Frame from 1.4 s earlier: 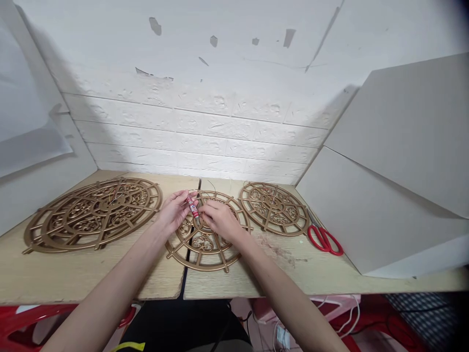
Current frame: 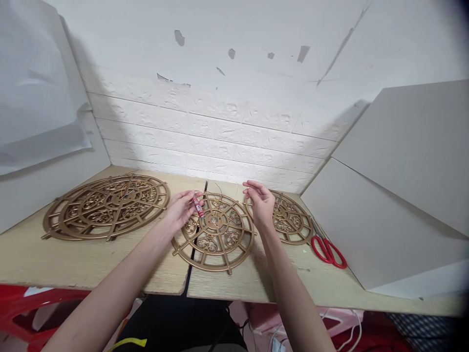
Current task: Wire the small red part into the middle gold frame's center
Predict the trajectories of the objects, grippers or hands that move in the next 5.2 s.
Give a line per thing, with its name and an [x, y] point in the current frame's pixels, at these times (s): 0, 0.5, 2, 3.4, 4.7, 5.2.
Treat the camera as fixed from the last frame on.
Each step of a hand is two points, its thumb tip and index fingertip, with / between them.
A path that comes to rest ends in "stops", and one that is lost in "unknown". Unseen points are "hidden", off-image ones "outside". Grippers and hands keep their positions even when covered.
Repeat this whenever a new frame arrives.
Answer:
right hand: [247, 189]/[246, 184] [218, 206]/[214, 201] [250, 187]/[249, 185] [252, 198]/[251, 200] [246, 197]/[246, 204] [244, 195]/[245, 208]

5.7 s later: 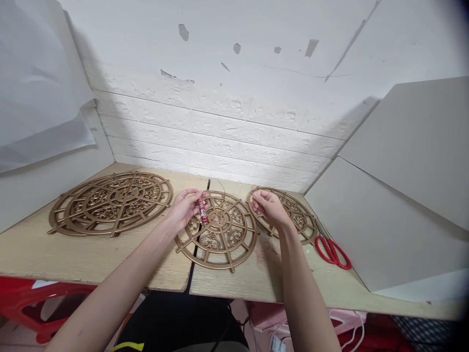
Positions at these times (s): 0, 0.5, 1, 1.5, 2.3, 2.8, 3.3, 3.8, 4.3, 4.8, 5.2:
right hand: [253, 193]/[255, 202] [251, 202]/[251, 200] [251, 202]/[250, 203] [255, 199]/[253, 201] [260, 191]/[256, 192] [246, 203]/[244, 198] [237, 205]/[235, 196] [233, 205]/[231, 202] [237, 199]/[236, 196] [256, 190]/[258, 188] [260, 188]/[261, 186]

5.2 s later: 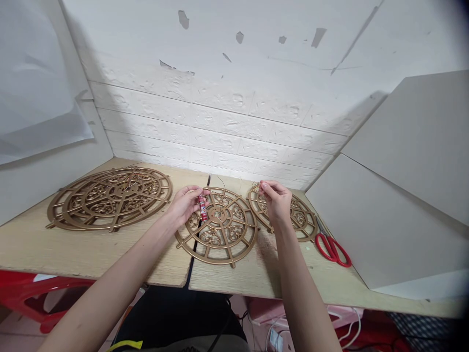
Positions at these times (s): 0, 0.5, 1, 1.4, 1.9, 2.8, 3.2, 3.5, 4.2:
small red cylindrical part: [203, 207] [203, 207] [203, 207] [203, 208] [204, 208] [199, 198] stops
left hand: [203, 190]/[199, 189] [204, 191]/[200, 189] [203, 190]/[199, 189] [205, 191]/[200, 189] [206, 191]/[200, 190] [197, 187]/[198, 187] [197, 189]/[199, 189] [197, 188]/[198, 189] [194, 186]/[193, 185]
right hand: [261, 184]/[262, 183] [265, 182]/[264, 181] [250, 195]/[248, 189] [240, 201]/[240, 199] [234, 203]/[232, 194] [208, 208]/[205, 207] [204, 212]/[204, 216] [205, 210]/[207, 217] [224, 196]/[221, 194]

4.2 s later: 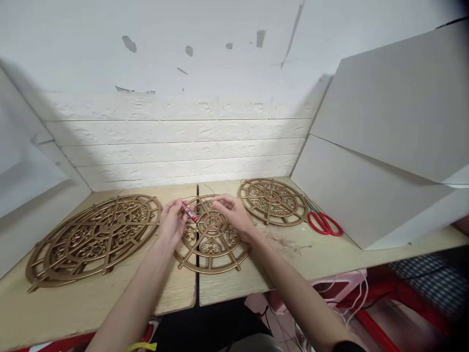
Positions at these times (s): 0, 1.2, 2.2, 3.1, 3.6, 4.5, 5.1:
small red cylindrical part: [191, 213] [198, 209] [179, 201] [196, 202] [197, 205] [209, 213] [208, 219]
thin wire: [212, 189] [212, 190] [228, 186] [208, 190] [207, 194] [217, 195] [214, 204]
left hand: [183, 201]/[182, 201] [198, 205]/[200, 202] [185, 199]/[184, 193] [200, 202]/[196, 198] [200, 202]/[198, 197] [213, 210]/[206, 193] [214, 211]/[209, 197]
right hand: [214, 204]/[211, 203] [212, 210]/[213, 212] [225, 196]/[224, 195] [217, 200]/[212, 201] [213, 208]/[213, 204] [219, 201]/[216, 200] [215, 206]/[213, 206]

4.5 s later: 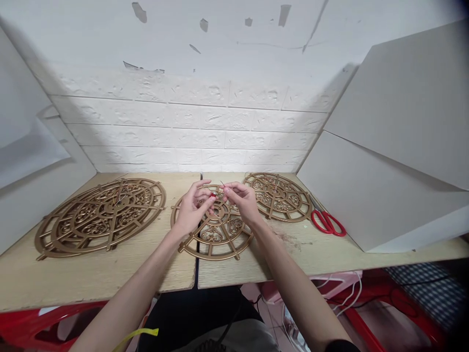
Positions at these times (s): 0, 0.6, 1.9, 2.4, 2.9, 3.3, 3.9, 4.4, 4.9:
small red cylindrical part: [212, 201] [211, 207] [200, 208] [198, 204] [198, 203] stops
thin wire: [222, 184] [218, 193] [210, 189] [207, 187] [213, 187] hidden hidden hidden hidden
left hand: [217, 199]/[211, 181] [218, 200]/[213, 186] [202, 187]/[197, 186] [194, 184]/[188, 186] stops
right hand: [223, 189]/[221, 189] [219, 195]/[217, 195] [225, 192]/[222, 187] [231, 187]/[225, 182] [234, 182]/[231, 182] [245, 177]/[245, 175] [207, 213]/[204, 203] stops

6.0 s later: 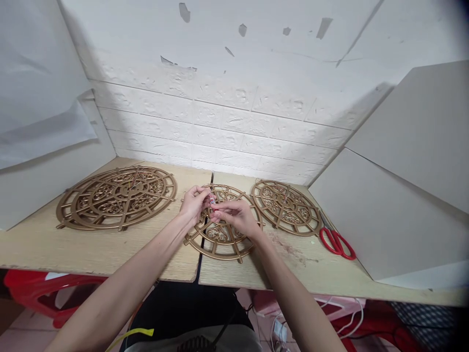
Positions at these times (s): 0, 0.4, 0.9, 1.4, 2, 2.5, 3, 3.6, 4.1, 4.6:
small red cylindrical part: [213, 200] [211, 196] [210, 194] [211, 195] [212, 197] [213, 197] [212, 194] [189, 188] [193, 186] [216, 198]
thin wire: hidden hidden hidden hidden hidden hidden hidden [222, 203] [247, 182] [231, 190]
left hand: [213, 190]/[206, 192] [204, 185]/[198, 188] [202, 184]/[196, 187] [203, 184]/[197, 188] [204, 183]/[196, 187] [206, 183]/[197, 187] [203, 179]/[195, 179] [187, 171]/[181, 171] [205, 177]/[201, 178] [224, 198]/[226, 192]
right hand: [216, 216]/[210, 207] [223, 205]/[226, 200] [224, 204]/[222, 200] [221, 204]/[221, 202] [220, 205]/[222, 204] [219, 207]/[220, 202] [232, 196]/[232, 188] [223, 208]/[224, 210] [240, 190]/[240, 191] [235, 195]/[231, 193]

